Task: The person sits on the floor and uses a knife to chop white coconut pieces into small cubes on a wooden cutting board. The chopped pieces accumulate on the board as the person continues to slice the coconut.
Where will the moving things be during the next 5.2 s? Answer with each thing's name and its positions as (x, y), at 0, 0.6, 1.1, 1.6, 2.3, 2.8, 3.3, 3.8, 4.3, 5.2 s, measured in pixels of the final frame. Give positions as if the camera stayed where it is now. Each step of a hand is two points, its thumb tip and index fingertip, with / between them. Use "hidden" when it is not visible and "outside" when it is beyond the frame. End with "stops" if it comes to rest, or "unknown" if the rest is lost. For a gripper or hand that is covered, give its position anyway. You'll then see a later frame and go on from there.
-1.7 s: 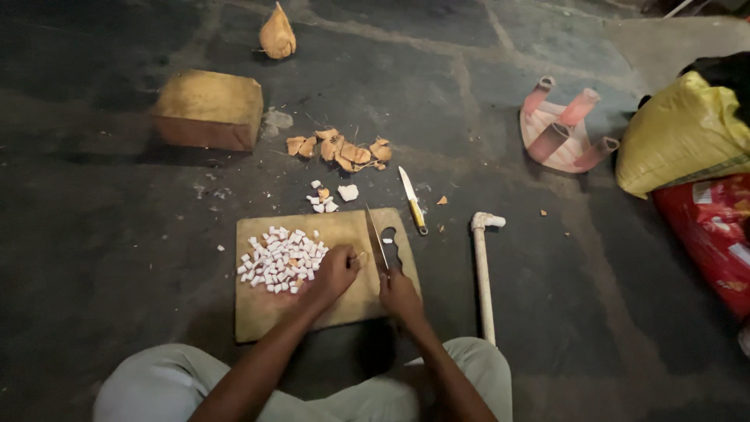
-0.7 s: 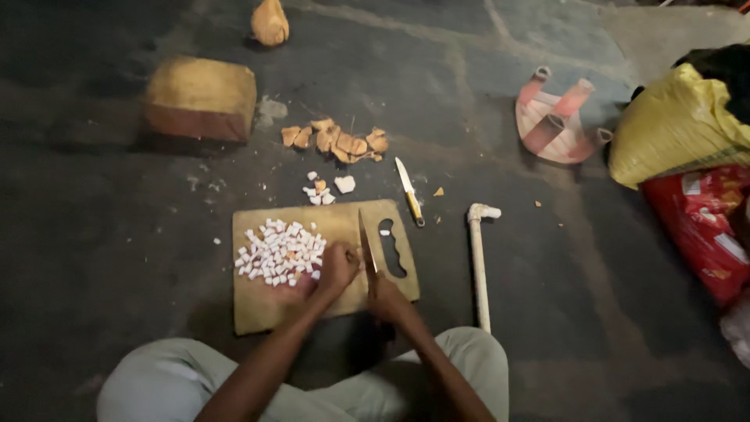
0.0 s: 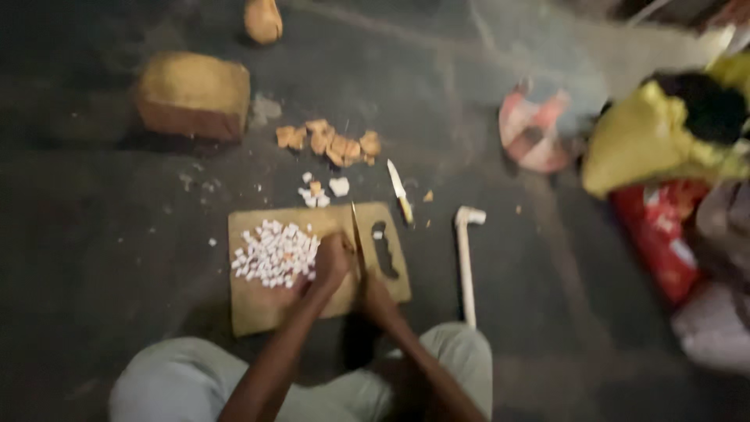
large kitchen knife with dark handle: (359, 250) (353, 254) (355, 260) (344, 246) (345, 241) (369, 245) (370, 246) (376, 246) (378, 241) (362, 227)
white coconut piece with brown skin: (349, 245) hidden hidden hidden (335, 233) (349, 235) (350, 239) (344, 245) (363, 240) (351, 226)
left hand: (356, 243)/(350, 239) (376, 214)/(375, 189) (375, 209)/(376, 189) (352, 204)/(351, 191) (332, 231)/(331, 225) (346, 244)/(352, 229) (356, 242)/(355, 235) (349, 252)/(348, 238) (360, 236)/(358, 231) (351, 230)/(346, 225)
right hand: (361, 282)/(366, 278) (355, 281)/(356, 278) (356, 288)/(360, 284) (345, 270)/(347, 256) (343, 267)/(346, 268) (365, 266)/(366, 263) (365, 265)/(363, 266) (373, 262)/(369, 261) (374, 261)/(372, 258) (359, 247)/(357, 252)

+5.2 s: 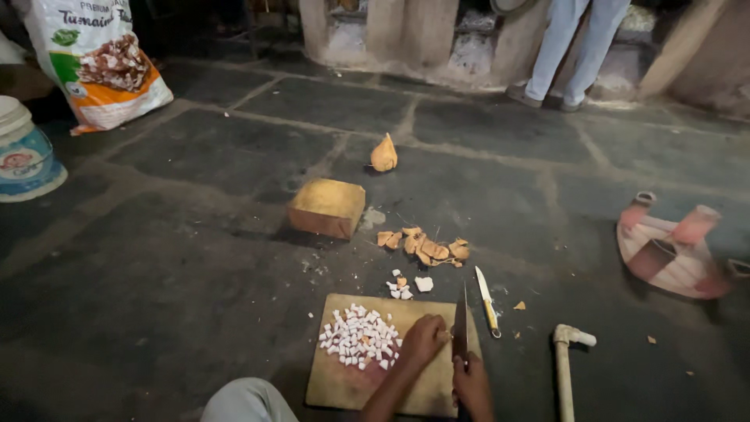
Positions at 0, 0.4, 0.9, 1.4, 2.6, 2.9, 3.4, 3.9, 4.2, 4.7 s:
large kitchen knife with dark handle: (461, 336) (460, 339) (464, 340) (460, 333) (455, 358) (452, 352) (454, 346) stops
right hand: (456, 358)/(455, 364) (455, 362)/(454, 367) (460, 361)/(466, 345) (459, 360)/(464, 353) (455, 384)/(457, 384) (457, 387)/(459, 386) (456, 376)/(461, 377) (453, 374)/(455, 371) stops

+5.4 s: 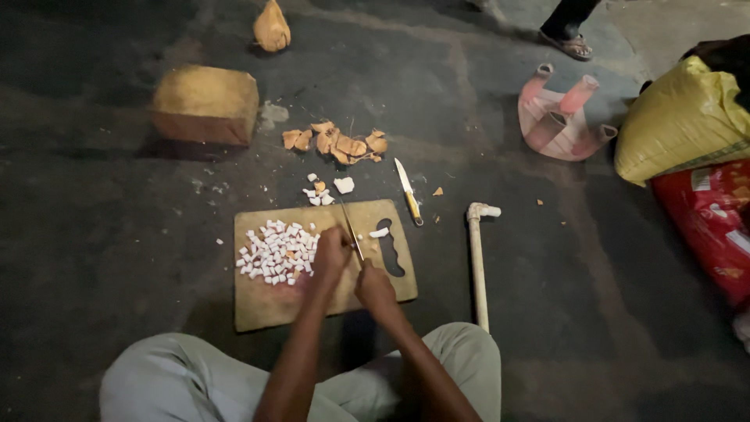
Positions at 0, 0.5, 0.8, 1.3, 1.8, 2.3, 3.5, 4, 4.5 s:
large kitchen knife with dark handle: (357, 249) (351, 252) (351, 247) (393, 234) (403, 222) (406, 223) (402, 226) (397, 227) (380, 233)
left hand: (349, 246)/(347, 242) (345, 253)/(350, 253) (343, 244)/(347, 235) (371, 252)/(372, 238) (365, 234)/(371, 220) (382, 238)/(386, 226) (312, 245)/(312, 235) (308, 242)/(309, 236) (366, 241)/(372, 232)
right hand: (365, 273)/(367, 271) (358, 282)/(360, 274) (357, 268)/(358, 263) (391, 248)/(394, 247) (398, 238)/(397, 240) (397, 237)/(395, 244) (393, 242)/(393, 244) (390, 244)/(389, 245) (383, 254)/(381, 239)

